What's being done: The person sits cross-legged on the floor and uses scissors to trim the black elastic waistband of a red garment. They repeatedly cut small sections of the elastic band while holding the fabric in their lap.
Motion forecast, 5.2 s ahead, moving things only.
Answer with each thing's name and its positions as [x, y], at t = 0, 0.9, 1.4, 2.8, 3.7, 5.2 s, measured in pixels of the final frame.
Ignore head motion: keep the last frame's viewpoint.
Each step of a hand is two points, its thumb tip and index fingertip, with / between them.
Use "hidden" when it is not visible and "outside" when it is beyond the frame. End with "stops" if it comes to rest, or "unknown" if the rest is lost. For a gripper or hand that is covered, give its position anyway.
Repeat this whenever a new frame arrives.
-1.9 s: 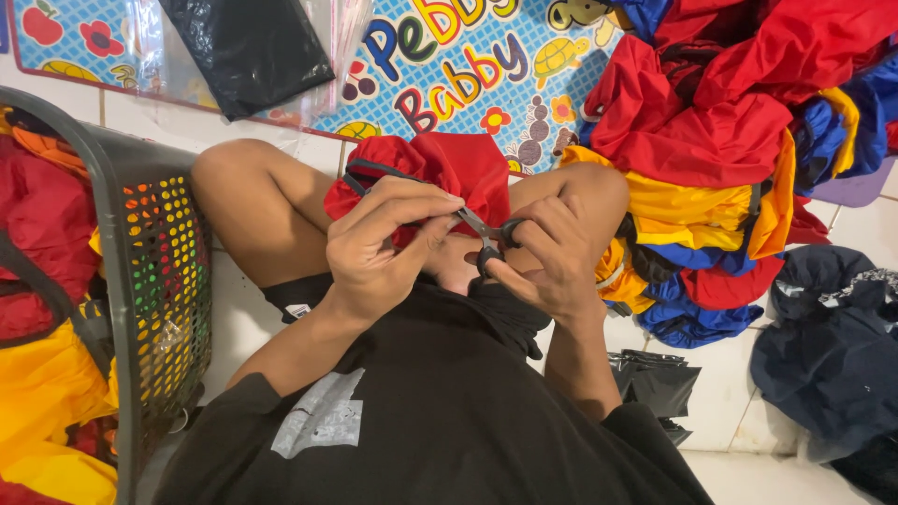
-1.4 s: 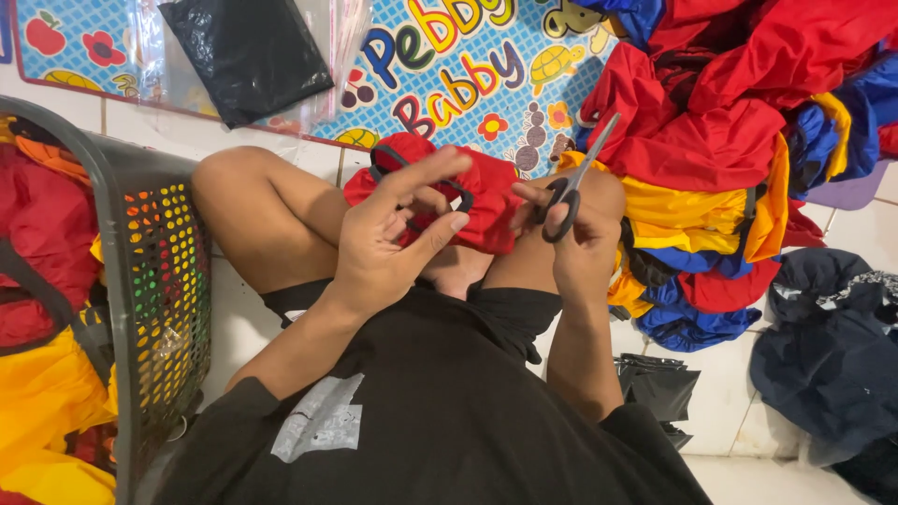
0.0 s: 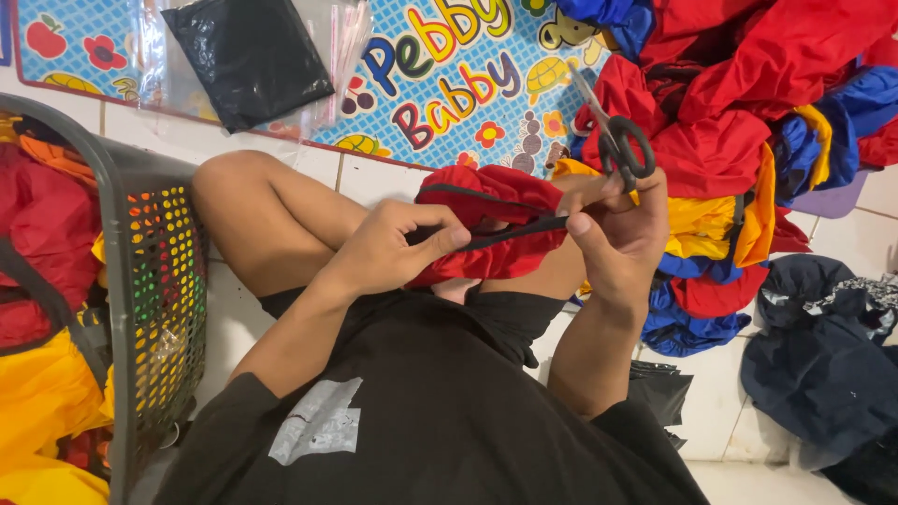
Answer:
black-handled scissors: [608, 129] [525, 168] [529, 169] [560, 207] [512, 251] [502, 245]
red garment with black elastic trim: [488, 224] [457, 202] [466, 208] [422, 205] [439, 204] [396, 183]
left hand: [460, 226]/[464, 245] [471, 220]/[470, 241] [460, 213]/[471, 228] [446, 216]/[446, 216] [467, 214]/[452, 201] [458, 217]/[412, 244]
right hand: [581, 216]/[623, 184] [525, 219]/[550, 200] [526, 222]/[555, 210] [505, 229]/[505, 216] [504, 302]/[533, 281] [501, 266]/[531, 269]

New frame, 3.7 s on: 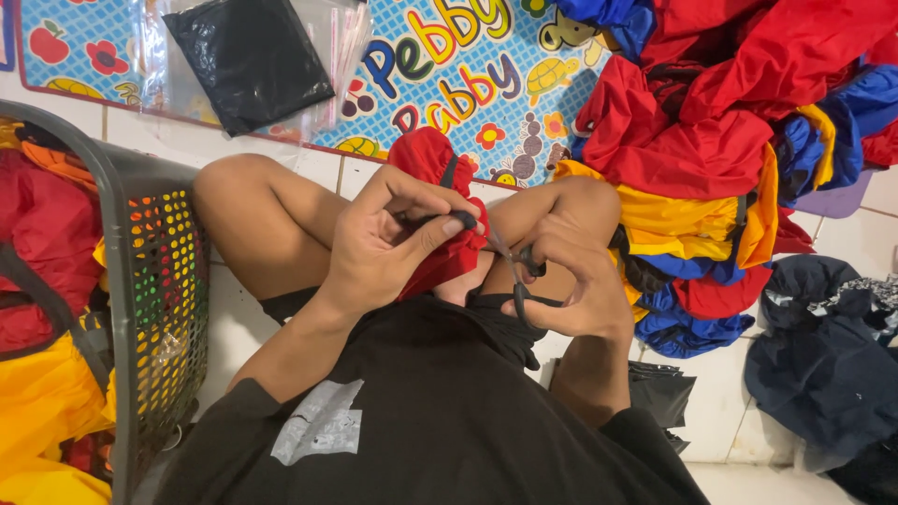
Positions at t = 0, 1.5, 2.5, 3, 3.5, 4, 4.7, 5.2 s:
black-handled scissors: [508, 257] [497, 251] [493, 184] [491, 193] [512, 193] [564, 196] [496, 227] [533, 206]
red garment with black elastic trim: [435, 210] [392, 191] [422, 226] [431, 256] [447, 232] [454, 239] [444, 253] [449, 250]
left hand: [462, 221]/[448, 207] [453, 224]/[408, 250] [449, 225]/[409, 246] [442, 214]/[438, 215] [447, 205]/[442, 226] [405, 177]/[400, 210] [465, 221]/[480, 211] [456, 218]/[462, 225]
right hand: [500, 307]/[529, 286] [497, 271]/[527, 274] [473, 238]/[500, 217] [460, 245]/[508, 224] [503, 223]/[531, 219] [550, 223]/[580, 227] [497, 237]/[515, 231] [519, 232]/[546, 226]

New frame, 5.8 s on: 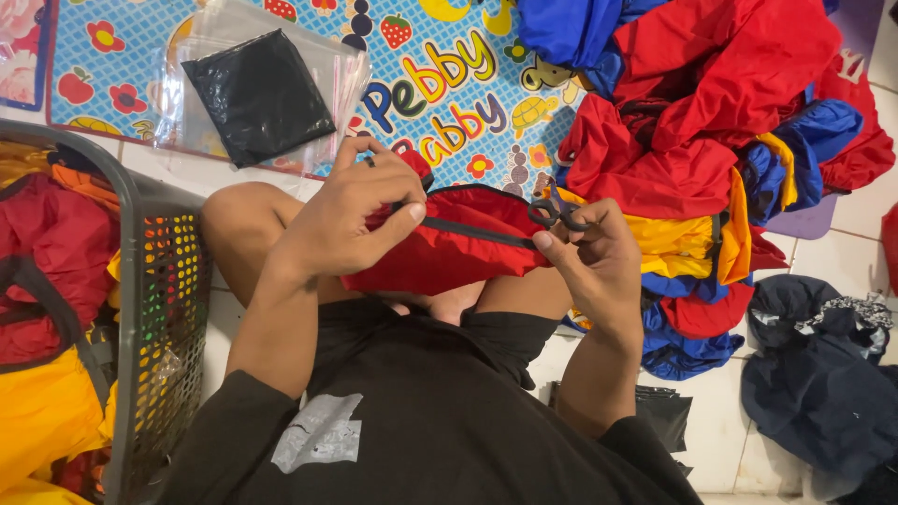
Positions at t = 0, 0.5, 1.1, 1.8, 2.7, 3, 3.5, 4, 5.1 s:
black-handled scissors: [554, 208] [595, 213] [539, 213] [551, 207] [570, 204] [558, 204] [542, 205] [481, 206] [505, 293]
red garment with black elastic trim: [452, 244] [452, 252] [449, 250] [481, 244] [492, 243] [479, 234] [465, 246] [419, 223] [424, 241]
left hand: [424, 206]/[408, 225] [375, 181]/[363, 207] [413, 201]/[402, 217] [472, 226]/[460, 238] [489, 275]/[503, 235] [484, 253]/[495, 248] [485, 268]/[493, 252] [489, 258]/[494, 247] [461, 274]/[472, 274]
right hand: [539, 234]/[570, 235] [579, 232]/[609, 235] [534, 230]/[563, 233] [540, 224]/[566, 229] [565, 222]/[590, 231] [534, 246]/[580, 231] [518, 259]/[558, 231] [482, 250]/[491, 225] [506, 335]/[534, 304]

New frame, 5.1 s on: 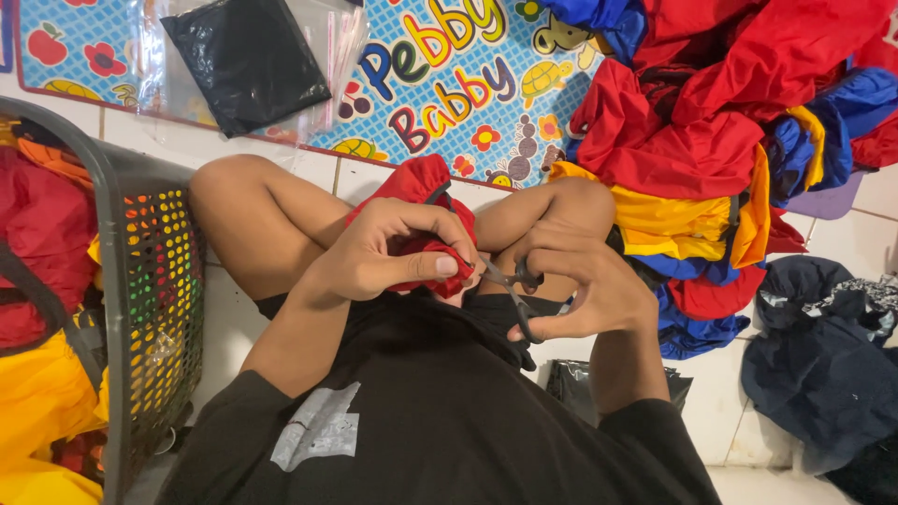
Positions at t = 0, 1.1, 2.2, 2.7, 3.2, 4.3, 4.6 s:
black-handled scissors: [508, 283] [495, 274] [494, 270] [501, 270] [499, 273] [489, 273] [489, 269]
red garment with black elastic trim: [421, 231] [420, 249] [413, 254] [412, 252] [404, 249] [410, 285] [408, 287]
left hand: [462, 269]/[473, 268] [450, 257]/[460, 258] [446, 250]/[458, 253] [440, 254]/[453, 249] [437, 260]/[448, 260] [428, 260]/[443, 269] [434, 263]/[448, 273]
right hand: [507, 329]/[538, 296] [506, 317]/[522, 292] [509, 318]/[525, 292] [519, 307]/[534, 285] [518, 310]/[530, 283] [509, 308]/[518, 280] [500, 301]/[517, 279]

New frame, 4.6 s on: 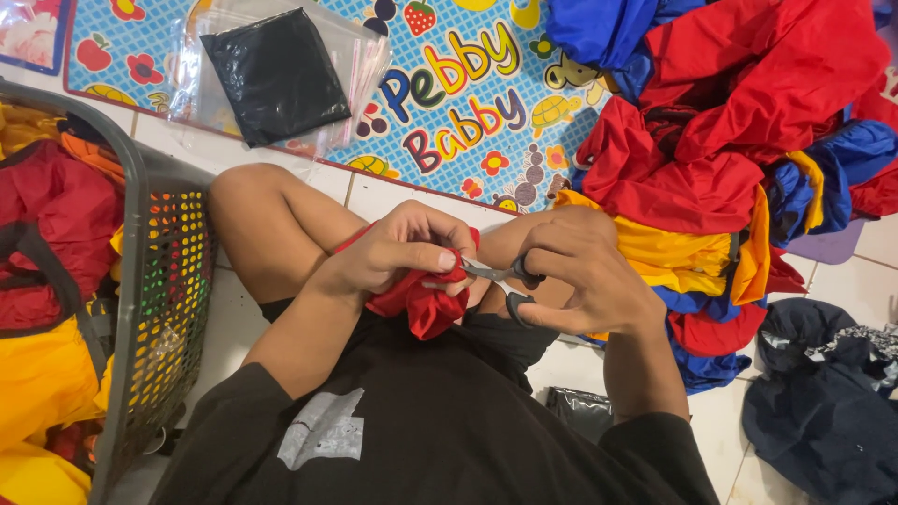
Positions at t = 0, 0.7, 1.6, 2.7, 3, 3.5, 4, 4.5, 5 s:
black-handled scissors: [500, 276] [496, 281] [495, 274] [491, 263] [501, 259] [580, 178] [501, 189] [501, 182] [563, 184]
red garment with black elastic trim: [424, 288] [416, 287] [415, 287] [414, 282] [415, 279] [423, 268] [427, 196] [426, 220] [450, 196]
left hand: [450, 266]/[462, 277] [451, 270]/[463, 281] [454, 257]/[465, 271] [444, 243]/[453, 255] [446, 243]/[455, 255] [446, 246]/[460, 252] [444, 253]/[463, 220] [422, 220]/[461, 187] [436, 241]/[462, 191]
right hand: [509, 307]/[527, 288] [514, 311]/[529, 286] [511, 308]/[528, 280] [496, 288]/[514, 276] [497, 278]/[514, 271] [585, 187]/[540, 194] [485, 236]/[507, 222] [464, 249]/[502, 235] [508, 238]/[547, 233]

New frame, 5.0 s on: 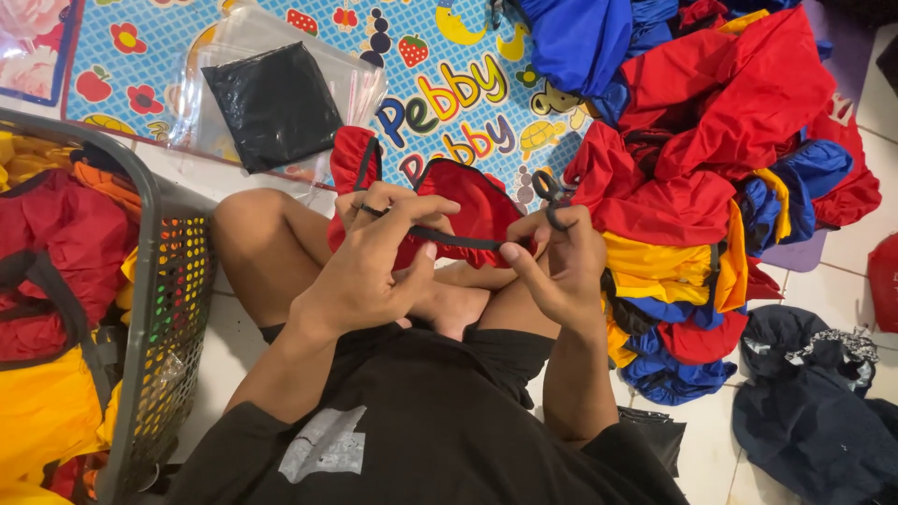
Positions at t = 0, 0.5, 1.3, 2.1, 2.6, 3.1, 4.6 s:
black-handled scissors: [551, 196] [596, 201] [575, 202] [596, 207] [631, 211] [554, 205] [541, 207]
red garment with black elastic trim: [446, 210] [474, 257] [469, 238] [488, 248] [486, 245] [474, 243] [459, 230]
left hand: [435, 252]/[459, 205] [439, 223]/[444, 211] [453, 220]/[446, 220] [446, 208]/[426, 211] [428, 207]/[387, 227] [457, 201]/[453, 211] [505, 244]/[507, 210]
right hand: [502, 249]/[538, 242] [557, 234]/[588, 243] [545, 237]/[579, 243] [561, 236]/[590, 242] [594, 233]/[628, 247] [526, 236]/[558, 246] [506, 239]/[533, 245]

